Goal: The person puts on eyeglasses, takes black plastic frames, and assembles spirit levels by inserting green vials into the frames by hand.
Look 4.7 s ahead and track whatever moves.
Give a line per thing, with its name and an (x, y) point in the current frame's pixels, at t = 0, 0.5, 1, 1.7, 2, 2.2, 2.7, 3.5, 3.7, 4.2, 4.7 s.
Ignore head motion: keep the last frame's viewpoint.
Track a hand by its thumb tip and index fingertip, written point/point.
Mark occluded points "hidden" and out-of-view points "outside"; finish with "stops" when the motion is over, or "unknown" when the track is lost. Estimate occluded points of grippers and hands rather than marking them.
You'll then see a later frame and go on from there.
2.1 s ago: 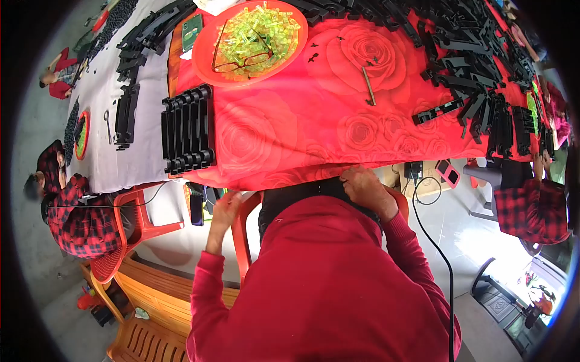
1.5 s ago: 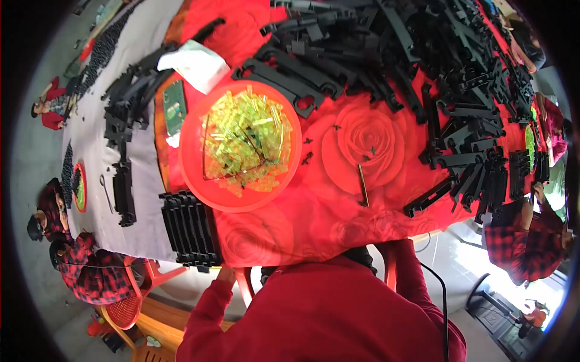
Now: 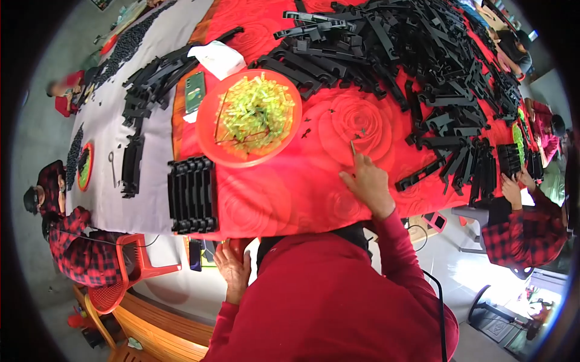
red-framed eyeglasses: (241, 138) (241, 138) (241, 138) (241, 138) (241, 138) (241, 138) (241, 138) (241, 138) (241, 138) (246, 137) (290, 172)
black plastic level frame: hidden hidden hidden (296, 177) (285, 177) (282, 179) (285, 172) (279, 185) stops
left hand: (243, 250)/(225, 239) (256, 255)/(244, 246) (252, 246)/(235, 241) (289, 238)/(278, 211) (278, 244)/(272, 227) (261, 217)/(247, 201) (269, 196)/(257, 179) (253, 202)/(243, 190) (223, 189)/(218, 185) (213, 128)/(211, 129) (220, 148)/(213, 160)
right hand: (343, 172)/(358, 163) (344, 132)/(353, 129) (342, 40)/(350, 35) (335, 161)/(329, 163) (315, 159)/(313, 160) (310, 160)/(309, 155) (352, 143)/(355, 137) (344, 120)/(344, 118) (345, 132)/(345, 130) (300, 134)/(299, 130) (298, 149)/(300, 140)

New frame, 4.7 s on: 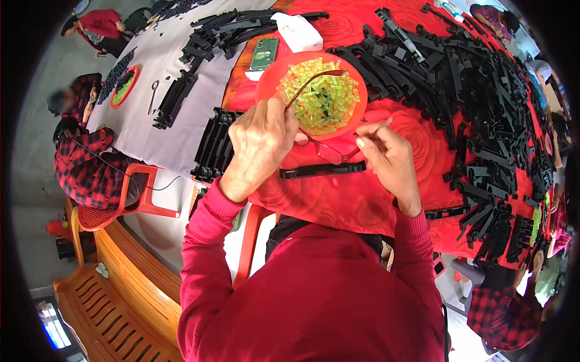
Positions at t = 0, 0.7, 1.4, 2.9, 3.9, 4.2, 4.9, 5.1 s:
red-framed eyeglasses: (343, 158) (376, 186) (407, 284) hidden hidden hidden hidden hidden
left hand: (288, 107)/(279, 115) (306, 181)/(294, 162) outside/(275, 334) (205, 354)/(196, 349) (303, 179)/(300, 160) stops
right hand: (359, 140)/(361, 133) (423, 196)/(429, 185) (480, 238)/(500, 252) (498, 337)/(506, 314) (400, 156)/(402, 154) (400, 130)/(401, 128) (316, 103)/(317, 99) (317, 104)/(317, 99)

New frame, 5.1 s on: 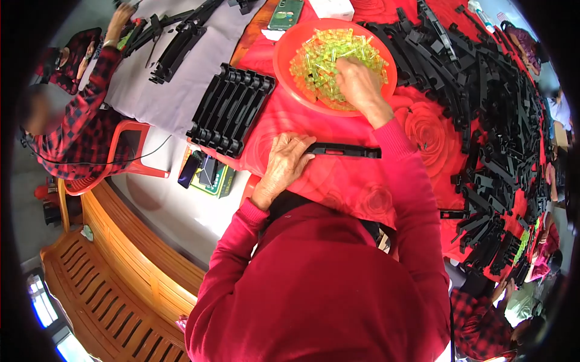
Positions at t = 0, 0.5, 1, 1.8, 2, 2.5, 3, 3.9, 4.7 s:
thin metal rod tool: (408, 164) (408, 164) (408, 164) (408, 164) (408, 164) (408, 164) (409, 157) (358, 157) (341, 157)
green vial: hidden (344, 156) (332, 157) (333, 159) (334, 159) (336, 158) (338, 158) (336, 158) hidden
left hand: (312, 156)/(313, 138) (318, 169)/(319, 151) (321, 169)/(323, 155) (321, 167)/(325, 156) (321, 168)/(325, 158) (321, 167)/(326, 158) (328, 170)/(328, 158) (316, 166)/(317, 147) (315, 163)/(315, 146)
right hand: (340, 77)/(342, 71) (355, 160)/(358, 157) (341, 160)/(343, 157) (347, 170)/(343, 153) (335, 169)/(333, 151) (340, 169)/(342, 154) (405, 155)/(414, 153) (359, 160)/(361, 151) (337, 161)/(339, 152)

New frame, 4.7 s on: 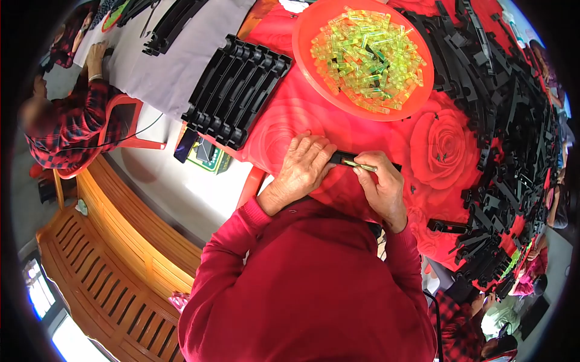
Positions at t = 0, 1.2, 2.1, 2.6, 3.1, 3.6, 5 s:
thin metal rod tool: (361, 166) (431, 141) hidden hidden hidden hidden (430, 151)
small black vial cover: hidden hidden hidden hidden (368, 53) (386, 76) hidden
left hand: (328, 163)/(332, 146) (332, 163)/(334, 146) (333, 164)/(334, 145) (332, 164)/(334, 145) (332, 163)/(335, 145) (333, 165)/(334, 145) (322, 168)/(326, 157)
right hand: (355, 168)/(360, 160) (435, 140)/(439, 143) (381, 56)/(383, 49) (374, 54)/(374, 46) (379, 59)/(381, 53) (397, 83)/(398, 84) (372, 163)/(376, 163)

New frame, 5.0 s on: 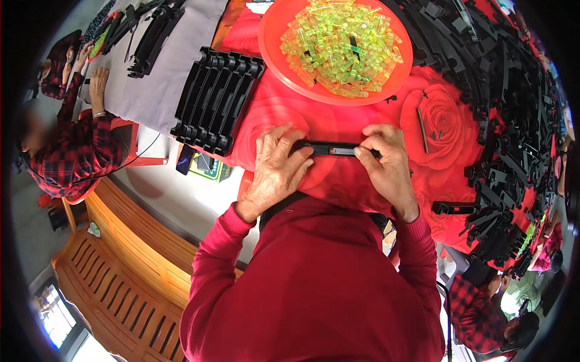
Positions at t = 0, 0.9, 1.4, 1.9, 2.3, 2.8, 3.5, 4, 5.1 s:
black plastic level frame: (337, 148) (333, 150) (334, 151) (342, 153) (348, 153) (351, 156) (354, 155) stops
small black vial cover: hidden (334, 153) (335, 154) (341, 157) (348, 157) (352, 158) (354, 158) (352, 156) (358, 157)
left hand: (308, 163)/(309, 151) (318, 164)/(320, 152) (315, 162)/(323, 153) (330, 165)/(332, 154) (338, 164)/(338, 155) (336, 164)/(340, 156) (337, 163)/(340, 155) (338, 161)/(342, 155) (343, 163)/(346, 155)
right hand: (358, 151)/(363, 150) (348, 152)/(357, 155) (349, 153)/(355, 151) (352, 157)/(357, 153) (357, 156)/(362, 154) (366, 171)/(367, 161) (369, 169)/(372, 159) (367, 170)/(366, 158) (389, 164)/(395, 156)

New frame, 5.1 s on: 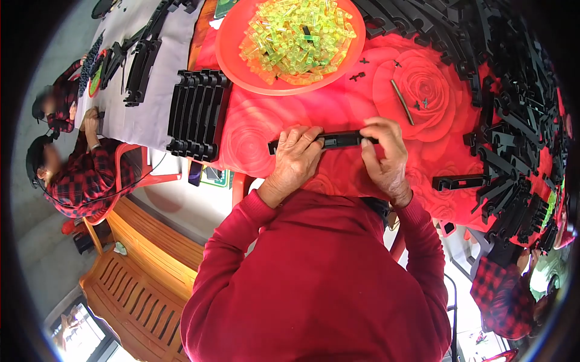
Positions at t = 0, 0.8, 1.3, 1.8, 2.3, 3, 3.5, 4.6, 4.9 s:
black plastic level frame: (328, 139) (326, 140) (322, 141) (309, 144) (313, 141) (309, 142) (304, 143) (310, 143) (309, 143)
small black vial cover: (330, 141) (328, 142) (320, 144) (311, 145) hidden hidden hidden hidden hidden
left hand: (320, 150)/(320, 141) (321, 150)/(319, 142) (317, 151)/(313, 144) (295, 158)/(286, 139) (305, 142)/(297, 133) (306, 159)/(300, 139) (306, 157)/(299, 140) (307, 159)/(300, 140) (306, 157)/(298, 132)
right hand: (363, 143)/(365, 132) (340, 137)/(351, 126) (325, 142)/(340, 122) (325, 144)/(337, 123) (326, 140)/(329, 122) (319, 145)/(328, 122) (315, 144)/(329, 125) (313, 146)/(326, 117) (314, 145)/(327, 119)

